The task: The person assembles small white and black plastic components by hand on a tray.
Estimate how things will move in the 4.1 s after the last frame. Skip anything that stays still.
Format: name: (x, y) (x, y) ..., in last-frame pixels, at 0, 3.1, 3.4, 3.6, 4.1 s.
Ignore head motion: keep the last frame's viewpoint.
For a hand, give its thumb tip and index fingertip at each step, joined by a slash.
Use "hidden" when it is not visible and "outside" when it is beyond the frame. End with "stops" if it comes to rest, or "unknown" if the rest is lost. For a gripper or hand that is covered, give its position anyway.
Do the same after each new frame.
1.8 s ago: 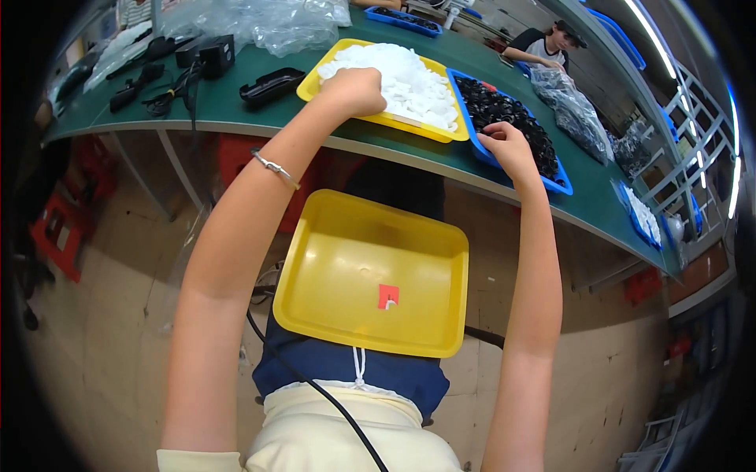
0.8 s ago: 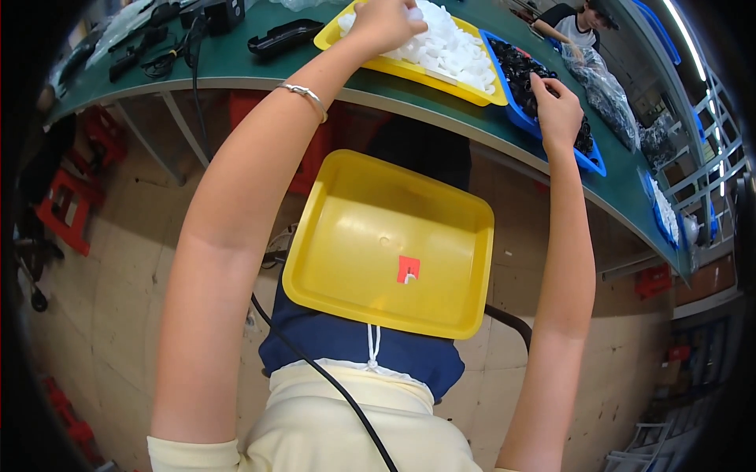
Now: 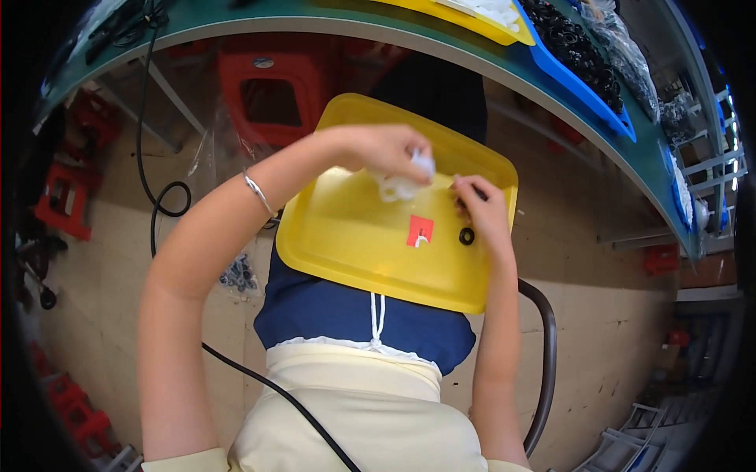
black cable: (242, 368) hidden outside (448, 12) (252, 193)
handful of white rings: (408, 175) (333, 231) stops
handful of black rings: (475, 197) (450, 266) stops

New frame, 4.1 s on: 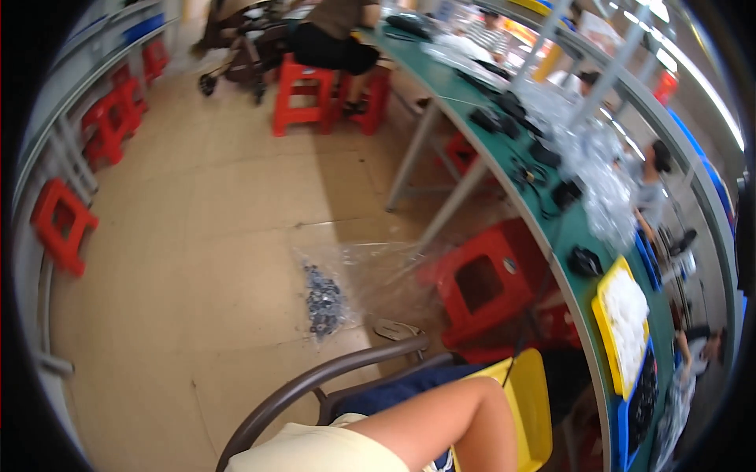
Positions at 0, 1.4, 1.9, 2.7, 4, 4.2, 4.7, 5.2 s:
black cable: (510, 368) (520, 315) (480, 379) (472, 360) (472, 360) (485, 330) (494, 335) (552, 326)
left hand: outside outside outside outside (503, 364)/(515, 352) (495, 291)/(490, 268) (518, 284)/(518, 281) (549, 268)/(561, 265)
right hand: outside outside (474, 459)/(484, 438) (490, 467)/(489, 456) (625, 407)/(639, 402) (646, 401)/(657, 389) (449, 407)/(462, 391) (536, 373)/(549, 367)

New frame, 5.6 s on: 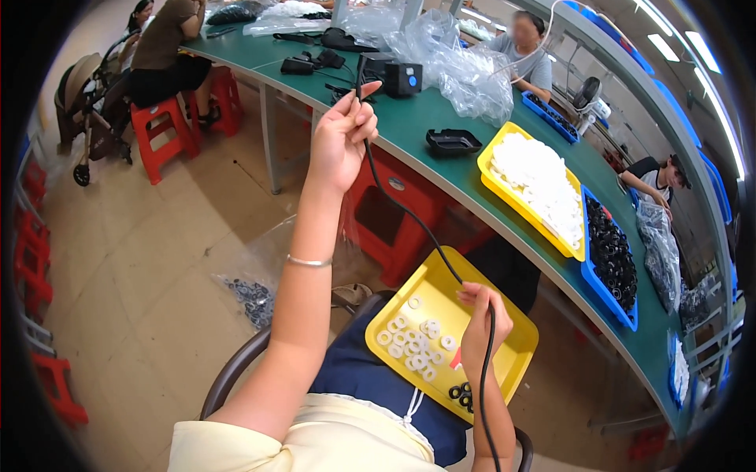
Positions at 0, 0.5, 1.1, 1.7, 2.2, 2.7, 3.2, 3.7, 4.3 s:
black cable: (419, 221) (386, 249) (378, 252) (403, 295) stops
handful of black rings: hidden hidden hidden hidden (634, 255) (487, 376) (489, 366) (496, 361) (496, 361)
left hand: (366, 103)/(377, 85) (391, 107)/(387, 101) (368, 128)/(336, 137) (242, 308)/(246, 367) (389, 369)/(389, 375) (447, 353)/(459, 335) (441, 354)/(450, 345) (458, 395)/(470, 377) (454, 399)/(461, 386)
right hand: (482, 287)/(470, 289) (399, 321)/(400, 297) (624, 282)/(627, 272) (592, 260)/(602, 257) (625, 251)/(631, 246) (475, 376)/(483, 372) (455, 384)/(469, 367) (444, 402)/(476, 361) (444, 407)/(476, 391)

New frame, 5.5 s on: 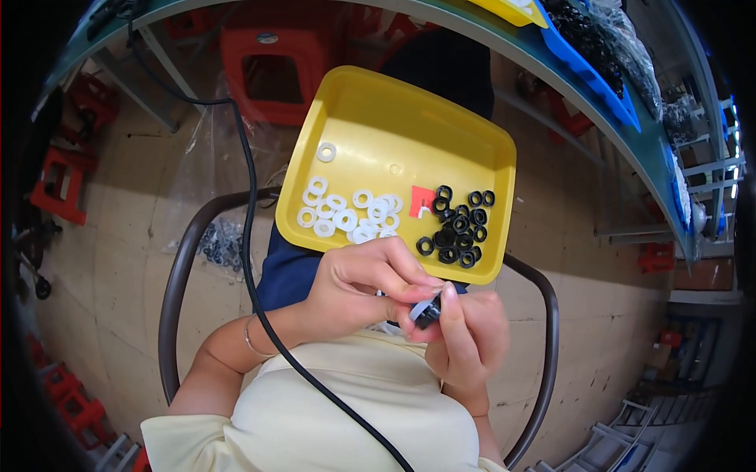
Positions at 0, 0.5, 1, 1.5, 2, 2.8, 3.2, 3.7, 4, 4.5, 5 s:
white plastic ring: (421, 310) (415, 261) (451, 214) (369, 109) stops
black plastic ring: (429, 314) (416, 268) (449, 221) (369, 110) stops
white plastic ring: (326, 152) (326, 152) (326, 152) (329, 157) (414, 223) (431, 264) (426, 256) (417, 228) (443, 189) stops
black plastic ring: hidden hidden hidden hidden (456, 219) (438, 270) (428, 263) (415, 234) (443, 189) stops
white plastic ring: hidden hidden hidden hidden hidden hidden hidden hidden hidden (379, 207) (403, 213)
black plastic ring: hidden hidden hidden hidden hidden hidden hidden hidden hidden (434, 217) (418, 226)
left hand: (415, 323)/(426, 301) (419, 279)/(425, 255) (394, 226)/(402, 176) (323, 163)/(325, 144) (403, 226)/(415, 200) (416, 278)/(431, 249) (418, 285)/(427, 249) (394, 242)/(402, 221) (346, 192)/(347, 169) (372, 209)/(368, 196) (388, 205)/(396, 198)
right hand: (409, 315)/(429, 297) (414, 282)/(432, 271) (452, 218)/(448, 208) (447, 173)/(454, 164) (455, 210)/(453, 210) (415, 287)/(444, 259) (417, 278)/(438, 258) (418, 233)/(432, 228) (437, 144)/(436, 133) (431, 222)/(439, 210) (421, 225)/(417, 216)

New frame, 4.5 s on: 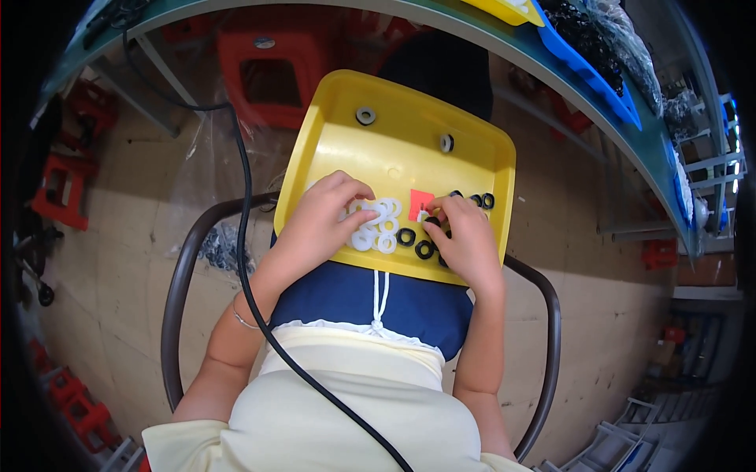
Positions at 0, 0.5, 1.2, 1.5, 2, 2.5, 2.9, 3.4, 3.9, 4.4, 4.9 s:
black plastic ring: (446, 143) (446, 143) (446, 143) (446, 143) (446, 143) (446, 143) (437, 182) (410, 129) stops
white plastic ring: (376, 212) (398, 219) (424, 249) (418, 252) (422, 246) (406, 239) (381, 142) stops
black plastic ring: (432, 221) (414, 231) (431, 255) (424, 260) (427, 254) (405, 244) (381, 144) stops
white plastic ring: hidden hidden hidden hidden hidden hidden hidden hidden (390, 214) (413, 241) (400, 257)
black plastic ring: hidden hidden hidden hidden hidden hidden hidden (454, 199) (449, 196) (451, 245) (453, 263)
left hand: (370, 213)/(366, 200) (386, 210)/(394, 203) (410, 258)/(424, 230) (405, 253)/(420, 234) (412, 256)/(426, 235) (402, 247)/(405, 232) (355, 144)/(345, 119) (371, 211)/(370, 185) (389, 212)/(385, 197) (398, 247)/(418, 219) (415, 271)/(416, 240)
right hand: (430, 225)/(438, 213) (420, 229)/(415, 220) (441, 245)/(441, 235) (433, 250)/(437, 244) (428, 246)/(437, 241) (417, 246)/(425, 241) (434, 188)/(443, 162) (458, 167)/(459, 153) (442, 202)/(453, 195) (447, 257)/(444, 221) (480, 262)/(443, 232)

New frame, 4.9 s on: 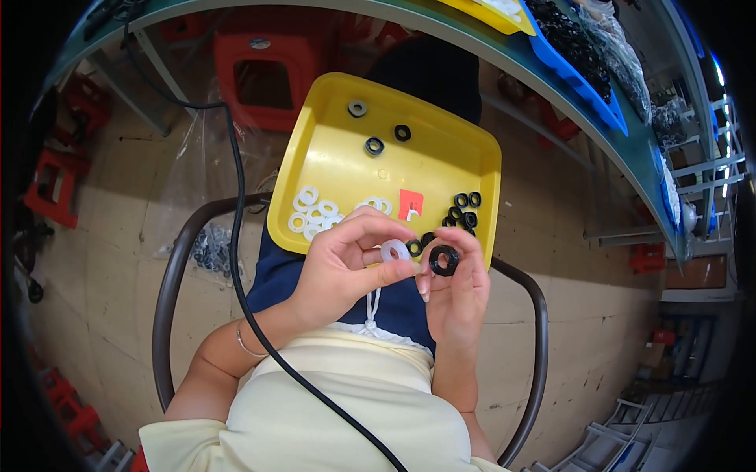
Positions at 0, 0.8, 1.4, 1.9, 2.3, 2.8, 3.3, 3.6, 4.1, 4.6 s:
white plastic ring: (395, 253) (419, 249) (409, 241) (413, 249) (335, 140) stops
black plastic ring: (444, 261) (427, 257) (412, 250) (410, 255) (335, 142) stops
white plastic ring: hidden hidden hidden hidden hidden hidden (392, 223) (404, 228) (404, 253) (417, 251)
black plastic ring: hidden hidden hidden hidden (462, 199) (458, 193) (437, 216) (440, 242) (419, 258) (422, 264)
left hand: (406, 270)/(407, 240) (400, 266)/(415, 243) (400, 259)/(411, 227) (402, 251)/(405, 232) (334, 128)/(337, 121) (363, 215)/(359, 193) (385, 219)/(392, 206) (393, 228)/(405, 230) (399, 237)/(411, 251) (404, 253)/(415, 254)
right hand: (470, 261)/(433, 233) (405, 272)/(434, 242) (401, 272)/(426, 245) (401, 253)/(421, 245) (489, 222)/(495, 209) (454, 194)/(467, 189) (444, 224)/(440, 201) (441, 252)/(442, 220) (406, 266)/(431, 243) (405, 271)/(432, 250)

